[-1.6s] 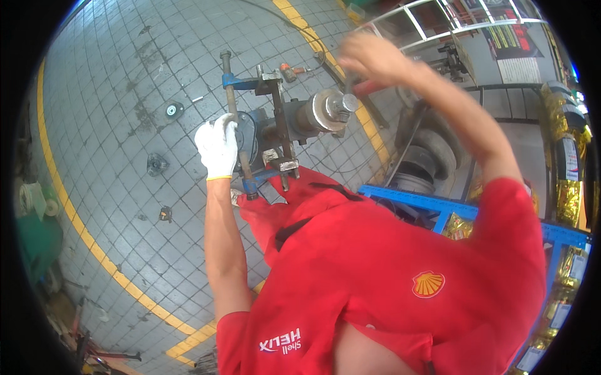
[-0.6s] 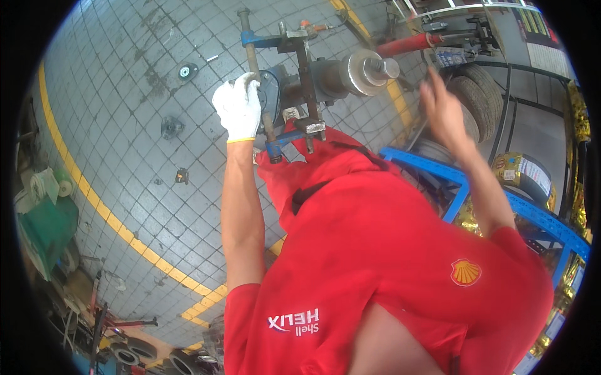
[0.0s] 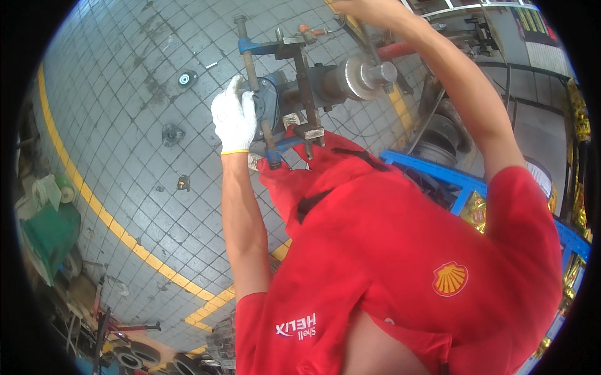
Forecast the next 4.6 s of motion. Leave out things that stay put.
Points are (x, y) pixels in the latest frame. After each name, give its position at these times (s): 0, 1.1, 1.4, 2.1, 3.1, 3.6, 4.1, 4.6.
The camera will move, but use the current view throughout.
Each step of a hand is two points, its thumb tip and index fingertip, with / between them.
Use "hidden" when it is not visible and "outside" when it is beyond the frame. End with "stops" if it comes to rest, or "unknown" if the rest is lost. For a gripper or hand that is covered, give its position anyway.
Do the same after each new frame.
metal crank handle of the spring compressor: (368, 45) (377, 102) (388, 86) (374, 43) (370, 96) (372, 43) (387, 63) (397, 77)
left hand: (250, 92)/(244, 80) (241, 93)/(241, 88) (226, 85)/(224, 85) (237, 84)/(233, 84) (226, 83)/(228, 82) (232, 85)/(232, 83) (238, 84)/(234, 83) (226, 90)/(221, 85)
right hand: (330, 2)/outside (363, 171)/(366, 159) (400, 122)/(383, 107) (357, 10)/(366, 22) (332, 135)/(342, 99) (347, 126)/(329, 116) (284, 126)/(271, 118) (393, 50)/(389, 68)

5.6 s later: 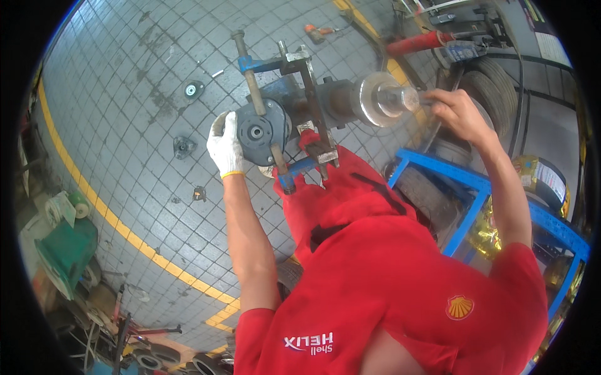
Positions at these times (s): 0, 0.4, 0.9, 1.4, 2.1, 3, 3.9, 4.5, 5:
metal crank handle of the spring compressor: (425, 100) (399, 145) (364, 136) (352, 164) (366, 139) hidden (382, 68) (376, 83) (344, 154)
left hand: (231, 115)/(227, 114) (233, 118)/(229, 116) (237, 112)/(230, 109) (229, 155)/(236, 148) (232, 159)/(241, 146) (309, 143)/(290, 133) (373, 87)/(333, 63) (344, 80)/(323, 69) (399, 67)/(374, 56)
right hand: (428, 104)/(421, 95) (378, 166)/(378, 172) (351, 155)/(344, 163) (370, 160)/(341, 144) (387, 136)/(357, 133) (311, 168)/(309, 164) (411, 45)/(405, 67) (388, 93)/(388, 105) (340, 194)/(338, 204)

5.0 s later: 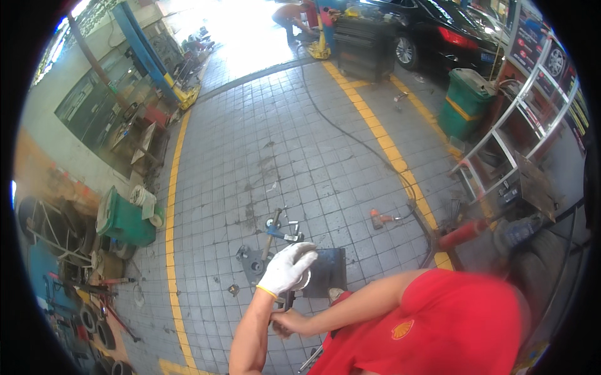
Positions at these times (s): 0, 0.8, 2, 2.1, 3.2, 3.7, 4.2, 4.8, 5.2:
metal crank handle of the spring compressor: (287, 301) (276, 275) (295, 258) (286, 256) (297, 295) (274, 255) (310, 238) (313, 260) (307, 294)
left hand: (313, 256)/(309, 247) (269, 312)/(264, 305) (254, 259)/(257, 252) (274, 270)/(273, 261) (282, 322)/(271, 316) (246, 231)/(244, 226) (268, 213)/(275, 215) (272, 244)/(276, 237) (310, 222)/(317, 226)
right hand: (265, 316)/(266, 324) (264, 292)/(256, 281) (295, 267)/(309, 257) (290, 258)/(291, 255) (271, 273)/(260, 265) (289, 284)/(274, 281) (291, 233)/(300, 226) (317, 256)/(303, 247) (298, 339)/(290, 341)

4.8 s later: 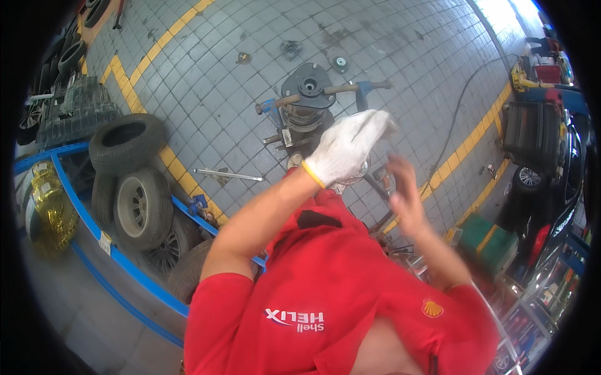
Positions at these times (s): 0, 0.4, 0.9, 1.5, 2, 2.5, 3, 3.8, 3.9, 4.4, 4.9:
metal crank handle of the spring compressor: (377, 187) (322, 187) (337, 177) (356, 154) (389, 156) (365, 154) (364, 182) (281, 159) (289, 157) (321, 150) hidden
left hand: (385, 131)/(390, 127) (426, 173)/(412, 170) (268, 188)/(291, 171) (265, 128)/(302, 127) (466, 169)/(441, 169) (362, 118)/(362, 110) (374, 145)/(364, 145) (331, 155)/(345, 131) (287, 155)/(294, 134) (296, 168)/(287, 151) (301, 76)/(316, 85)
right hand: (391, 199)/(384, 163) (259, 212)/(251, 203) (284, 225)/(288, 211) (354, 154)/(343, 120) (314, 171)/(332, 161) (374, 143)/(382, 153) (372, 196)/(365, 209) (247, 167)/(241, 169) (259, 159)/(260, 179) (298, 169)/(297, 148) (319, 179)/(319, 166)

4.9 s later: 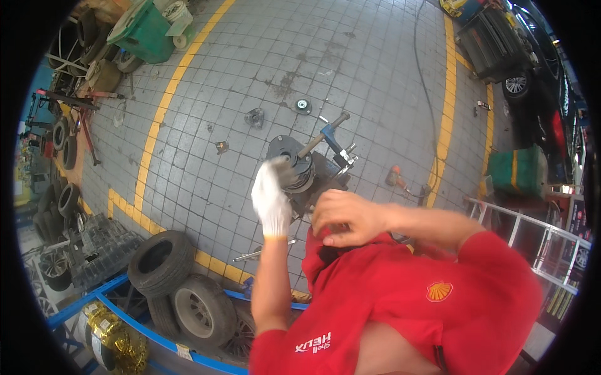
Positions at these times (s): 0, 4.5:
left hand: (269, 168)/(286, 164) (372, 214)/(375, 201)

